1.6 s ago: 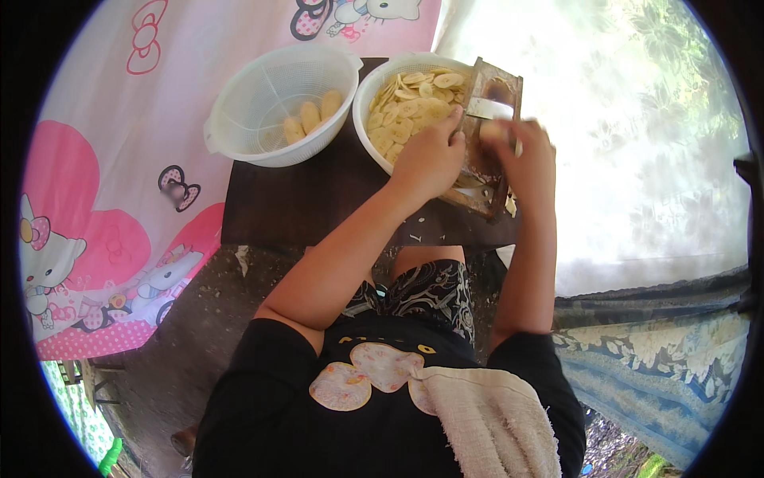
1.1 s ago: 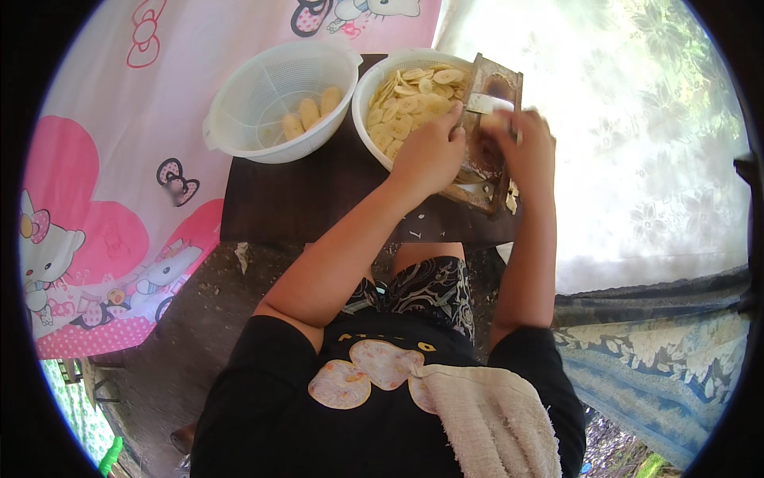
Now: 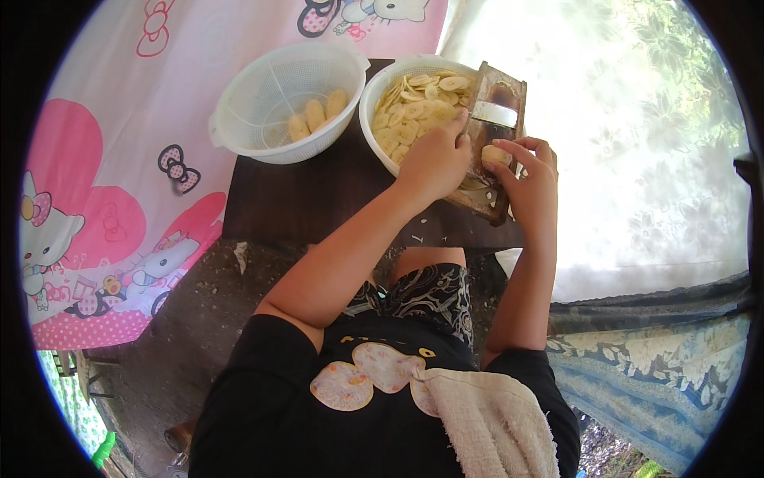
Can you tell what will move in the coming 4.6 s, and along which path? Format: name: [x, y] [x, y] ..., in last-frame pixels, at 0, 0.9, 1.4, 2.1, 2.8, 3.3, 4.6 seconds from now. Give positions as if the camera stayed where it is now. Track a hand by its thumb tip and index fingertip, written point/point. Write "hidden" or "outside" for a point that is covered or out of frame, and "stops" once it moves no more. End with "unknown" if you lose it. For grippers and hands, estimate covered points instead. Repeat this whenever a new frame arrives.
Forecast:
wooden mandoline slicer: [489, 141] [476, 130] [442, 77] [484, 139] [488, 150] [488, 148] [492, 145]
white colander of banana slices: [417, 114] [417, 114] [448, 137] [438, 115] stops
short peeled banana piece: [494, 157] [501, 86] [475, 39] [506, 101] [508, 131] [506, 131] [503, 141]
left hand: [465, 134]/[462, 109] [450, 119]/[451, 102] [411, 75]/[425, 68] [453, 130]/[455, 108] [461, 145]/[462, 121] [460, 145]/[463, 125] [466, 141]/[466, 116]
right hand: [493, 158]/[500, 140] [534, 88]/[538, 77] [502, 166]/[520, 152] [523, 130]/[532, 120] [497, 135]/[503, 125] [496, 134]/[505, 123] [496, 144]/[507, 134]

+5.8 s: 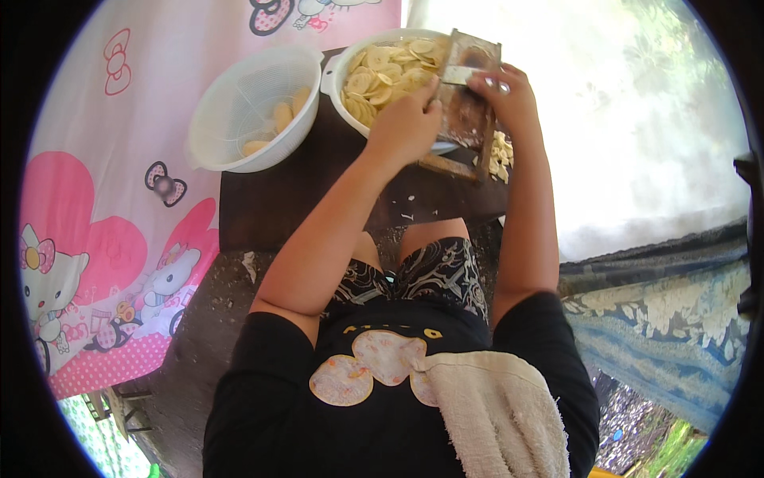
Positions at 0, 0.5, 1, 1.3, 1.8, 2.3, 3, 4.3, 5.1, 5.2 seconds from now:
short peeled banana piece: [483, 81] [475, 100] [480, 92] [483, 69] [484, 73] [488, 64] hidden hidden hidden hidden
whole peeled banana: [282, 117] [282, 117] [282, 117] [282, 117] [282, 117] [282, 117] [282, 117] [289, 148] [469, 68] [499, 68]
left hand: [437, 105]/[433, 83] [437, 102]/[434, 79] [440, 102]/[433, 80] [436, 103]/[432, 83] [438, 105]/[434, 84] [438, 103]/[434, 81] [438, 103]/[434, 81] [303, 141]/[310, 116] [463, 55]/[462, 46] [483, 64]/[475, 63]
right hand: [472, 84]/[481, 75] [470, 101]/[475, 90] [475, 92]/[481, 87] [475, 67]/[478, 68] [477, 71]/[480, 72] [481, 65]/[484, 66] [482, 38]/[482, 32] [484, 123]/[495, 98] [464, 86]/[483, 54] [505, 77]/[521, 56]

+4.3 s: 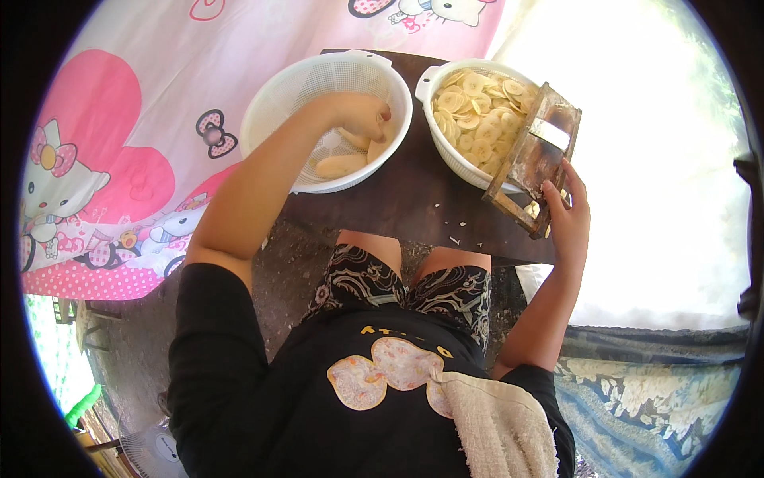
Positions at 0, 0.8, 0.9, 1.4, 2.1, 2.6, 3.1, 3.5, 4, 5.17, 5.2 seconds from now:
wooden mandoline slicer: [537, 158] [552, 181] [552, 181] [549, 160] [545, 155] [545, 155] [543, 155] [547, 155] stops
whole peeled banana: [356, 137] [559, 133] [581, 141] [569, 152] [574, 127] [576, 139] [567, 133] [564, 173] [565, 174] [573, 115] [576, 110]
left hand: [373, 137]/[385, 114] [562, 123]/[558, 110] [573, 135]/[561, 128] [524, 157]/[513, 126] [519, 154]/[514, 125] stops
right hand: [547, 181]/[562, 161] [551, 149]/[573, 124] [586, 153]/[602, 136] [560, 154]/[594, 128] [567, 129]/[589, 106] [568, 138]/[594, 116] [558, 135]/[585, 114] [557, 170]/[587, 140] [556, 171]/[586, 147] [565, 123]/[589, 108] [569, 109]/[590, 98]

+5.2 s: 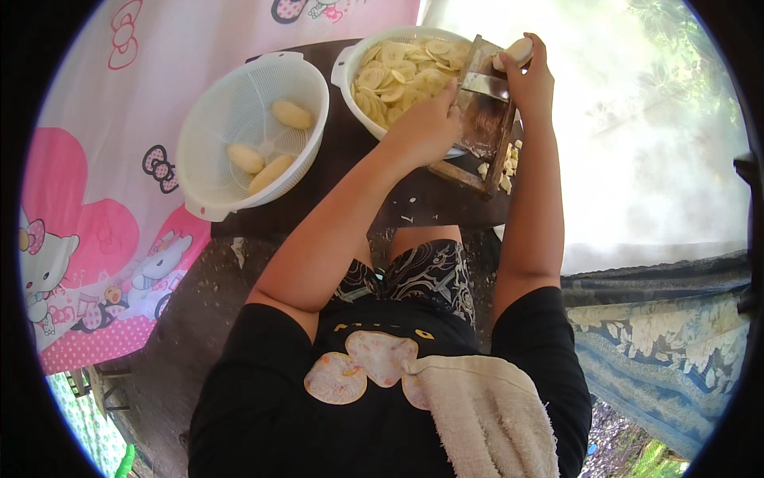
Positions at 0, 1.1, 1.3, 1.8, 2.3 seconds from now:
whole peeled banana: [513, 55] [510, 58] [498, 127] stops
right hand: [505, 55]/[528, 40] [500, 61]/[521, 42] [491, 131]/[514, 93] stops

